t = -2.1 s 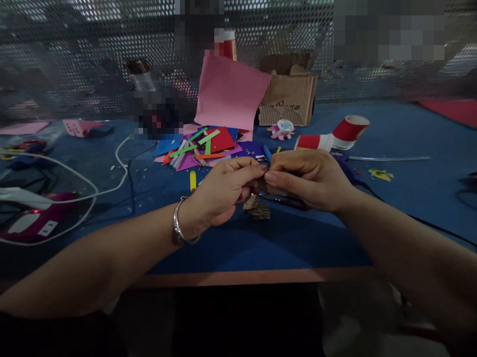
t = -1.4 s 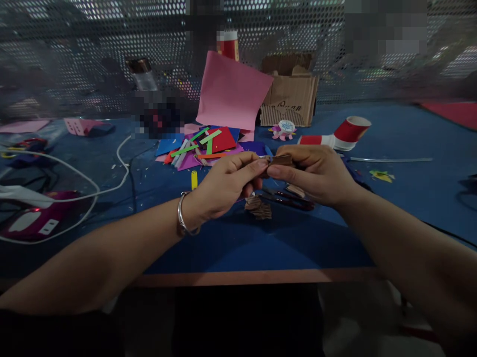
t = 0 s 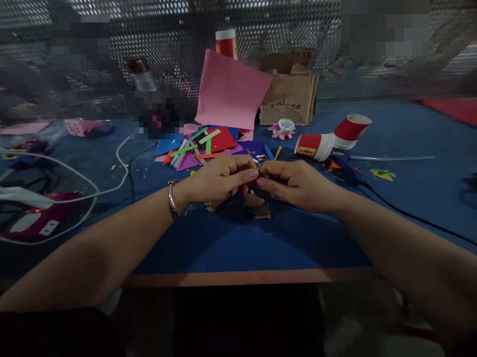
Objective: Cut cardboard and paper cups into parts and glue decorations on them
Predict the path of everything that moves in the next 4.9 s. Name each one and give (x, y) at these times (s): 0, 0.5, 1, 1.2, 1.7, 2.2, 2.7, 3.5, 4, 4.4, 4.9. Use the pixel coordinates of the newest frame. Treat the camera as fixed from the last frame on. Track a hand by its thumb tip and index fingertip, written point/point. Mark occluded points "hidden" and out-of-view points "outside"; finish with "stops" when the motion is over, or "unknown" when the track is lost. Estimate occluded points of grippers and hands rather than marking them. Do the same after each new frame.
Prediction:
dark-handled scissors: (290, 200) (290, 200) (290, 200) (290, 200) (290, 200) (290, 200) (290, 200) (290, 200) (290, 200) (290, 200) (276, 198)
long cardboard piece with black print: (218, 202) (218, 202) (218, 202) (218, 202) (218, 202) (218, 202) (229, 181) (243, 115) (251, 127) (239, 125) (239, 125)
small rounded cardboard piece: (253, 200) (253, 200) (253, 200) (253, 200) (253, 200) (253, 200) (253, 200) (253, 200) (253, 200) (254, 201) (241, 187)
small square cardboard piece: (256, 175) (260, 171) (265, 169) (257, 171) (244, 195) (234, 214) stops
left hand: (261, 175)/(252, 184) (263, 164)/(257, 175) (267, 160)/(258, 176) (258, 160)/(255, 172) (240, 142)/(234, 161) (237, 185)/(231, 183) (229, 186)/(231, 155) (237, 114)/(243, 107) (248, 115)/(253, 106) (253, 211)/(254, 195) (247, 190)/(249, 188)
right hand: (255, 184)/(264, 190) (256, 178)/(271, 189) (255, 184)/(262, 191) (255, 176)/(269, 188) (303, 128)/(302, 147) (269, 172)/(285, 184) (274, 165)/(277, 171) (281, 156)/(282, 162) (288, 154)/(289, 160) (280, 177)/(288, 184) (276, 199)/(285, 195)

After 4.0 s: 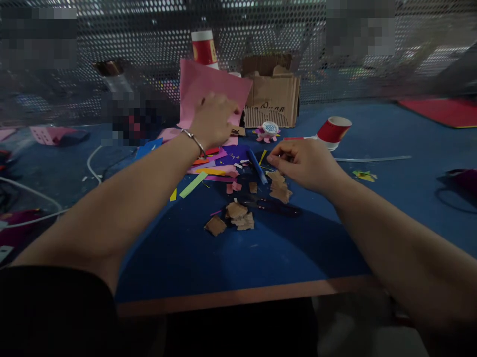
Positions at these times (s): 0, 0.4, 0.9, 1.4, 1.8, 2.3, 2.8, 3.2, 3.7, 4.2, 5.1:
dark-handled scissors: (274, 206) (274, 206) (261, 205) (256, 197) (269, 196) (259, 182) (251, 178) (239, 179) stops
long cardboard piece with black print: (234, 131) (217, 130) stops
small rounded cardboard piece: (236, 210) (237, 210) (223, 196) (217, 199) (214, 191) (219, 177) (219, 177) (225, 180) (228, 180) (228, 189) (228, 188)
left hand: (230, 119)/(235, 109) (236, 222)/(238, 203) (229, 199)/(232, 197) (217, 206)/(217, 203) (228, 203)/(217, 192) (231, 184)/(220, 155) (229, 175)/(216, 174) (232, 179)/(221, 178) (236, 182)/(227, 181) (242, 188)/(233, 189) (242, 187)/(232, 190)
right hand: (270, 160)/(272, 165) (264, 184)/(272, 190) (261, 206)/(269, 201) (265, 205)/(272, 207) (263, 190)/(272, 195) (249, 175)/(256, 179) (242, 174)/(242, 166) (229, 184)/(236, 177) (230, 192)/(239, 184) (229, 192)/(240, 187) (230, 192)/(241, 189)

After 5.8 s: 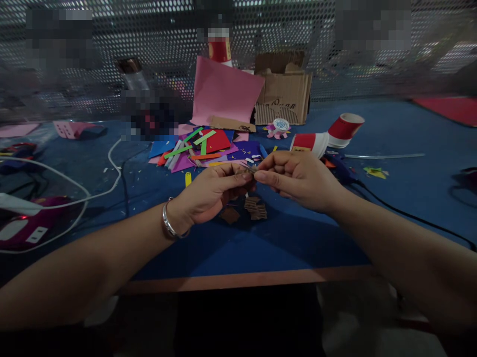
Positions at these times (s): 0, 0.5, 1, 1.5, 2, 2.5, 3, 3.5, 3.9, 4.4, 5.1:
dark-handled scissors: (254, 171) (255, 170) (258, 161) (256, 168) (256, 168) (257, 164) (255, 169) (254, 170) (254, 161) (255, 162) (254, 166)
small rounded cardboard piece: (244, 175) (246, 179) (242, 169) (243, 172) (244, 174) (242, 167) (242, 182) (242, 190) (244, 177) (242, 171) (243, 177)
left hand: (261, 174)/(246, 180) (268, 177)/(249, 183) (261, 173)/(249, 172) (261, 180)/(251, 182) (258, 184)/(251, 186) (258, 170)/(248, 176) (260, 192)/(248, 187) (258, 202)/(255, 198) (259, 170)/(251, 176) (253, 166)/(248, 169) (256, 172)/(245, 174)
right hand: (248, 179)/(259, 179) (246, 177)/(261, 180) (253, 168)/(262, 169) (248, 179)/(258, 177) (249, 177)/(259, 176) (250, 171)/(262, 175) (248, 180)/(257, 176) (241, 186)/(251, 167) (246, 173)/(254, 162) (249, 174)/(253, 166) (250, 174)/(253, 169)

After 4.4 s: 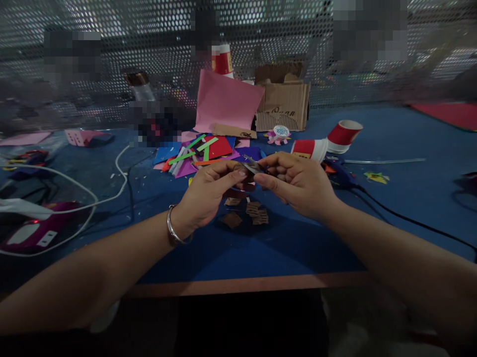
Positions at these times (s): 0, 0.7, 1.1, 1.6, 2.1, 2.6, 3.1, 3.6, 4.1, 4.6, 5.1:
dark-handled scissors: (256, 169) (255, 172) (254, 172) (253, 172) (254, 173) (262, 163) (258, 180) (264, 194) (267, 198) stops
small rounded cardboard piece: (244, 177) (245, 183) (245, 183) (245, 181) (246, 181) (242, 176) (233, 173) (231, 177) (227, 177) (222, 174) (221, 174)
left hand: (254, 172)/(250, 175) (257, 178)/(246, 180) (258, 177)/(245, 182) (256, 175)/(248, 175) (257, 176)/(249, 179) (254, 174)/(247, 177) (237, 170)/(235, 166) (236, 172)/(230, 170) (236, 175)/(229, 170) (229, 180)/(224, 169) (231, 182)/(228, 169)
right hand: (250, 180)/(255, 171) (251, 179)/(254, 175) (249, 181)/(254, 177) (249, 181)/(254, 177) (250, 182)/(254, 178) (256, 169)/(263, 172) (254, 185)/(263, 186) (258, 196)/(266, 194) (264, 199)/(271, 196) stops

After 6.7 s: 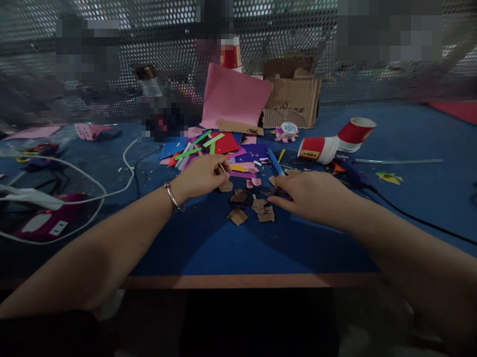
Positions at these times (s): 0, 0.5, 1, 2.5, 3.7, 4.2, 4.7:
dark-handled scissors: (274, 194) (274, 194) (275, 195) (276, 196) (280, 197) (283, 197) (279, 200)
small rounded cardboard piece: (225, 184) (222, 190) hidden hidden (225, 191) (223, 192) (222, 194)
small dark cardboard piece: (238, 196) (238, 196) (238, 196) (238, 196) (238, 196) (239, 196) (235, 167)
left hand: (226, 178)/(229, 176) (225, 172)/(227, 169) (257, 190)/(261, 185) (250, 179)/(247, 181) (229, 191)/(224, 187) (237, 192)/(240, 187) (241, 170)/(239, 170)
right hand: (272, 196)/(276, 188) (272, 197)/(278, 190) (273, 197)/(278, 190) (274, 199)/(281, 193) (278, 199)/(280, 191) (278, 193)/(284, 192) (283, 203)/(285, 199)

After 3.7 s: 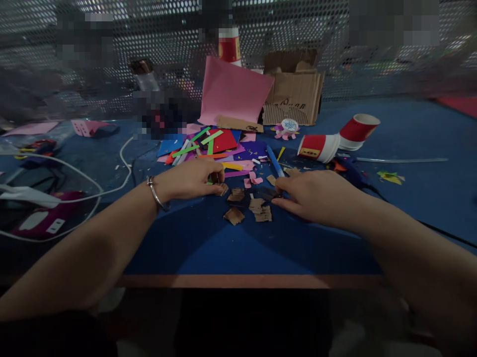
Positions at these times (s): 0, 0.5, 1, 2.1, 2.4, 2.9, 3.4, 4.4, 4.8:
dark-handled scissors: (279, 196) (281, 196) (277, 199) (271, 180) (263, 170) (259, 173) (262, 174) (259, 180) (264, 175)
small dark cardboard piece: (236, 195) (236, 195) (232, 167) (244, 171) (245, 168) (248, 173) (251, 174) (250, 184) (255, 178)
left hand: (226, 189)/(221, 185) (234, 191)/(238, 185) (238, 169)/(237, 168) (255, 164)/(246, 167) (254, 164)/(247, 166) (263, 169)/(254, 174) (266, 170)/(254, 176) (269, 188)/(251, 201) (264, 175)/(257, 186)
right hand: (276, 198)/(279, 190) (276, 193)/(283, 191) (281, 202)/(283, 198) (261, 173)/(270, 183) (260, 163)/(264, 174) (255, 174)/(263, 182) (262, 171)/(268, 184) (256, 183)/(263, 188) (259, 175)/(268, 186)

